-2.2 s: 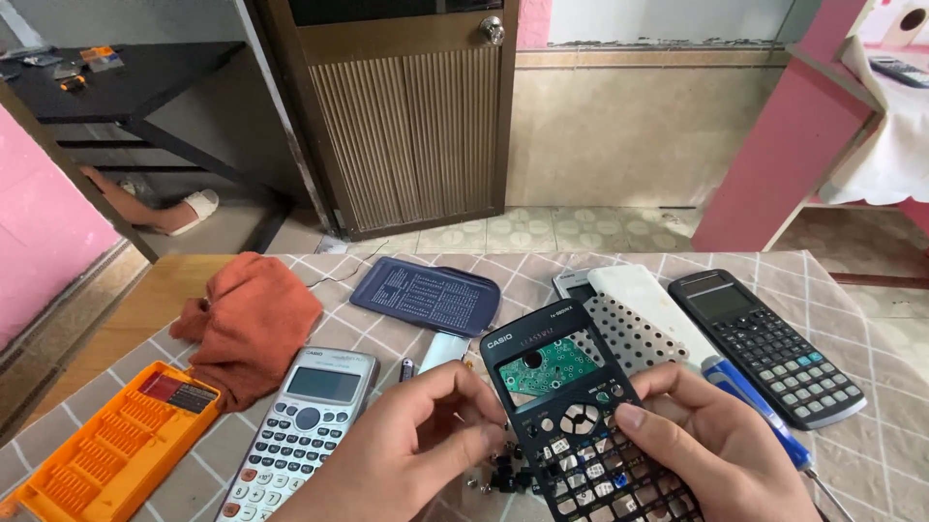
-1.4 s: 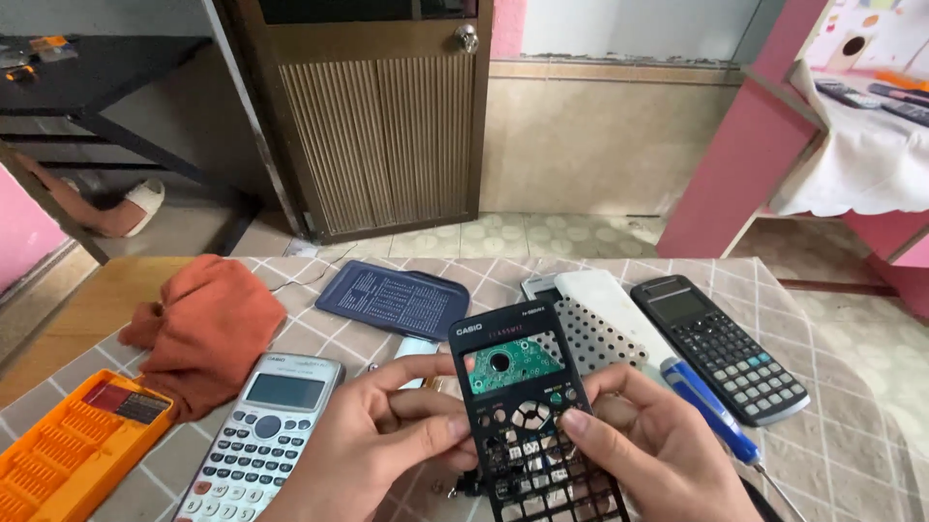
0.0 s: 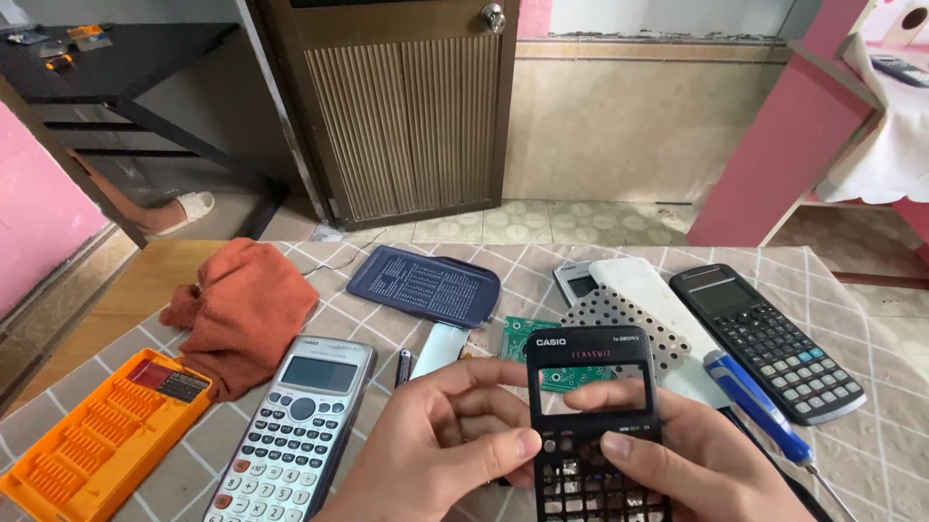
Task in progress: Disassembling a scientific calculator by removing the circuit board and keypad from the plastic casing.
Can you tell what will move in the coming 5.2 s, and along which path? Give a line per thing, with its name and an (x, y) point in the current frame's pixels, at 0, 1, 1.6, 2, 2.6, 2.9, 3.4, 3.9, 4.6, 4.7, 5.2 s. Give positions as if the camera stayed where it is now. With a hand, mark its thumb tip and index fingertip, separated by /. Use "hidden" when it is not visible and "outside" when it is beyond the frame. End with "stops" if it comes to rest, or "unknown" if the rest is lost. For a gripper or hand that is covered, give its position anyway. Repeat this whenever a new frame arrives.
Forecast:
black calculator front casing: (597, 442) (613, 439) (596, 441) (583, 440) (582, 441) (583, 436) (593, 436) (604, 431) (596, 423) (593, 418) (603, 420)
small silver calculator key: hidden (484, 473) (488, 447) (526, 441) (535, 447) (538, 450) (546, 442) (548, 436) (543, 437) (530, 428) hidden
left hand: (537, 438)/(535, 387) (474, 470)/(479, 459) (493, 433)/(503, 407) (518, 439)/(513, 402) (536, 450)/(529, 394) (535, 446)/(520, 397) (538, 458)/(539, 408) (541, 442)/(535, 433) (538, 445)/(531, 433) (542, 448)/(534, 421) (535, 447)/(529, 394)
right hand: (608, 438)/(565, 399) (633, 472)/(629, 447) (657, 504)/(599, 482) (618, 512)/(580, 495) (605, 497)/(570, 499) (606, 506)/(574, 504) (617, 499)/(581, 489) (618, 509)/(567, 499) (590, 486)/(564, 504) (596, 491)/(562, 503) (601, 504)/(576, 509)

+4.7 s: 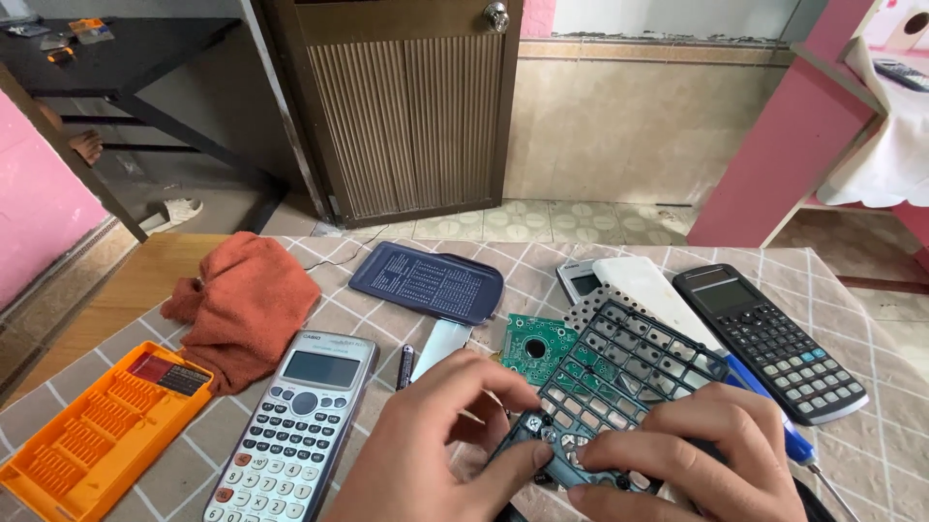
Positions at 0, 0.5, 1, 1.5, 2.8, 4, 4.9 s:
black calculator front casing: (598, 413) (608, 416) (601, 421) (587, 430) (571, 406) (601, 409) (576, 416)
left hand: (546, 444)/(538, 417) (539, 442)/(533, 390) (534, 448)/(537, 399) (537, 455)/(542, 392) (555, 453)/(542, 382) (571, 461)/(558, 390) (533, 417)/(539, 359)
right hand: (602, 486)/(567, 498) (607, 500)/(580, 504) (605, 503)/(557, 456) (614, 504)/(598, 503) (575, 449)/(562, 438) (581, 462)/(617, 350) (612, 427)/(582, 390)

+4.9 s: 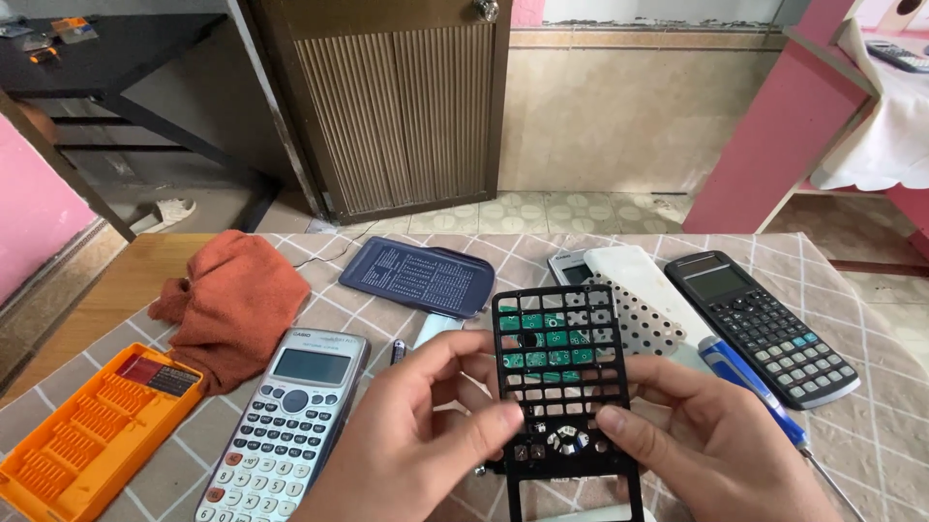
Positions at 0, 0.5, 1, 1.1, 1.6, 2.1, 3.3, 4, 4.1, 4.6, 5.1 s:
black calculator front casing: (565, 406) (567, 411) (597, 382) (592, 385) (562, 397) (548, 394) stops
small silver calculator key: hidden hidden (479, 475) (481, 461) (498, 373) hidden (551, 419) hidden hidden hidden hidden
left hand: (520, 408)/(526, 350) (515, 426)/(522, 348) (492, 509)/(474, 479) (491, 503)/(474, 484) (482, 386)/(501, 381) (560, 447)/(556, 440) (529, 414)/(537, 422) (535, 426)/(559, 402) (534, 425)/(562, 398) (523, 439)/(545, 384) (524, 444)/(537, 388)
right hand: (602, 416)/(573, 380) (605, 414)/(579, 376) (627, 387)/(603, 358) (633, 382)/(611, 354) (610, 400)/(595, 374) (592, 415)/(578, 394) (587, 419)/(578, 388) (577, 426)/(566, 381) (576, 427)/(563, 380) (574, 433)/(565, 381) (572, 435)/(564, 393)

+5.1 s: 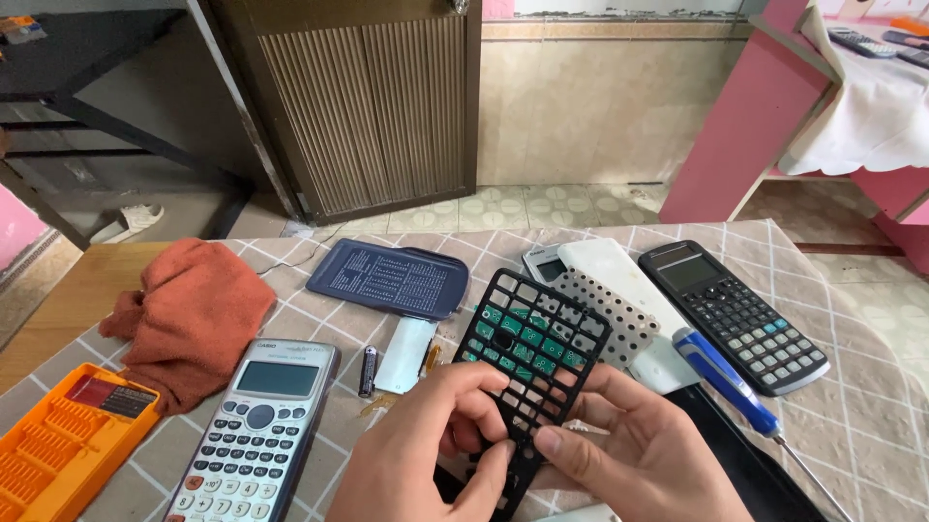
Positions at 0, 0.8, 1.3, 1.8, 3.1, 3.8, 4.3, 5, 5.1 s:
black calculator front casing: (520, 389) (513, 393) (509, 407) (502, 432) (552, 376) (532, 392) (521, 404) (509, 413) (509, 412)
small silver calculator key: hidden hidden hidden hidden hidden (452, 382) (488, 410) hidden hidden
left hand: (496, 448)/(508, 389) (493, 453)/(511, 394) (491, 409)/(484, 397) (430, 358)/(433, 325) (443, 412)/(433, 414) (445, 384)/(463, 374) (478, 410)/(496, 402) (492, 436)/(515, 415) (487, 430)/(520, 400)
right hand: (547, 434)/(539, 390) (545, 436)/(532, 394) (557, 423)/(540, 387) (554, 432)/(534, 394) (607, 363)/(611, 341) (585, 388)/(589, 358) (572, 409)/(571, 378) (555, 426)/(553, 392) (554, 428)/(553, 391)

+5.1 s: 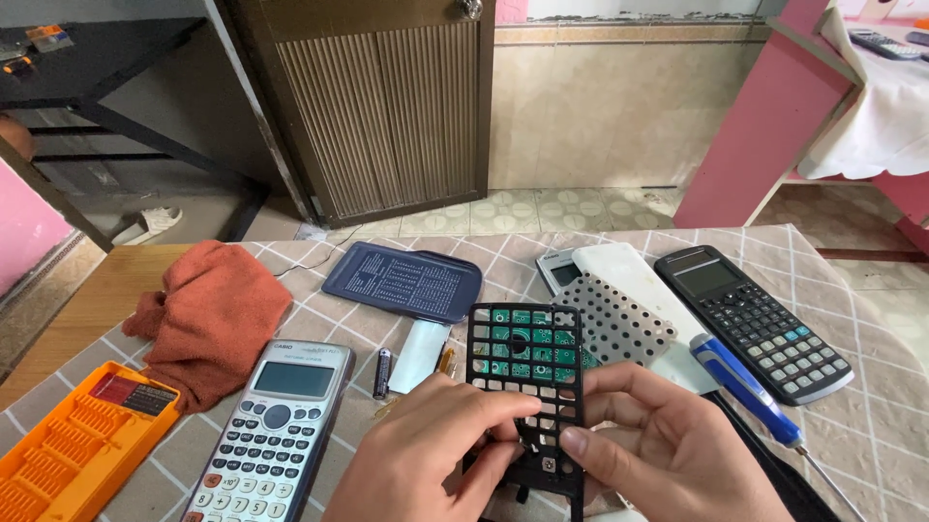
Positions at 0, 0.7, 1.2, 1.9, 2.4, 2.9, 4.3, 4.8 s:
black calculator front casing: (525, 418) (524, 420) (625, 347) (589, 369) (583, 373) (569, 382) (559, 382) (557, 380)
left hand: (506, 435)/(540, 405) (502, 425)/(526, 378) (483, 428)/(506, 398) (484, 416)/(485, 378) (479, 405)/(480, 358) (487, 399)/(475, 345) (474, 397)/(473, 347) (485, 407)/(465, 370)
right hand: (572, 434)/(570, 397) (572, 439)/(567, 395) (685, 331)/(683, 310) (647, 351)/(645, 335) (637, 359)/(636, 339) (621, 372)/(618, 352) (612, 390)/(607, 357) (605, 393)/(598, 361)

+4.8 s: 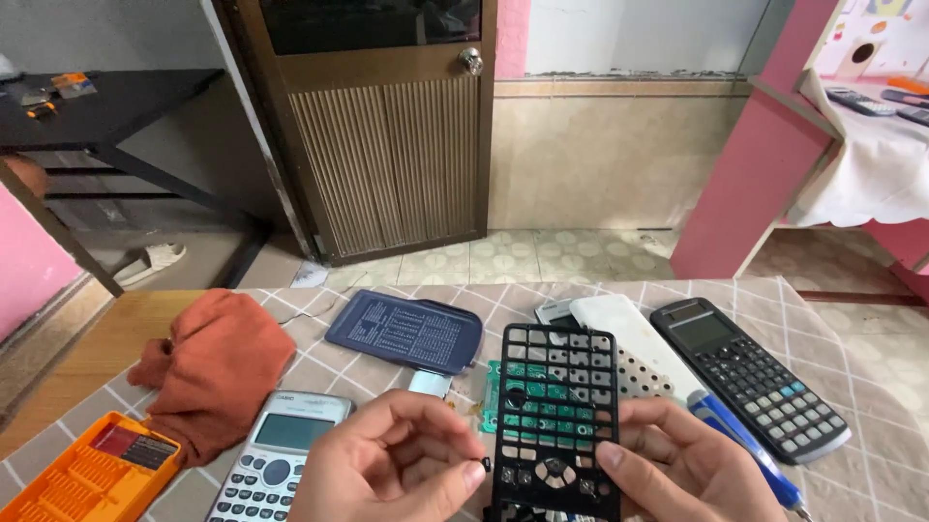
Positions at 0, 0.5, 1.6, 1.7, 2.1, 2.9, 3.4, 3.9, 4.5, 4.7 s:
black calculator front casing: (556, 439) (552, 442) (544, 452) (544, 453) (544, 452) (533, 461) (525, 462) (526, 464) (487, 465) (463, 446)
small black calculator key: (485, 464) (477, 461) (469, 461) (468, 457) (464, 454) hidden hidden hidden hidden hidden
left hand: (485, 472)/(465, 433) (478, 471)/(449, 418) (476, 468)/(462, 413) (470, 466)/(462, 422) (466, 462)/(454, 432) (500, 504)/(521, 463) (505, 501)/(481, 438) (507, 483)/(458, 406) (436, 424)/(426, 369) (400, 400)/(383, 338)
right hand: (604, 455)/(597, 421) (601, 459)/(594, 422) (595, 463)/(591, 428) (594, 461)/(589, 427) (595, 463)/(589, 429) (583, 470)/(579, 436) (575, 485)/(574, 442) (575, 487)/(568, 441) (595, 454)/(574, 433) (589, 468)/(580, 456)

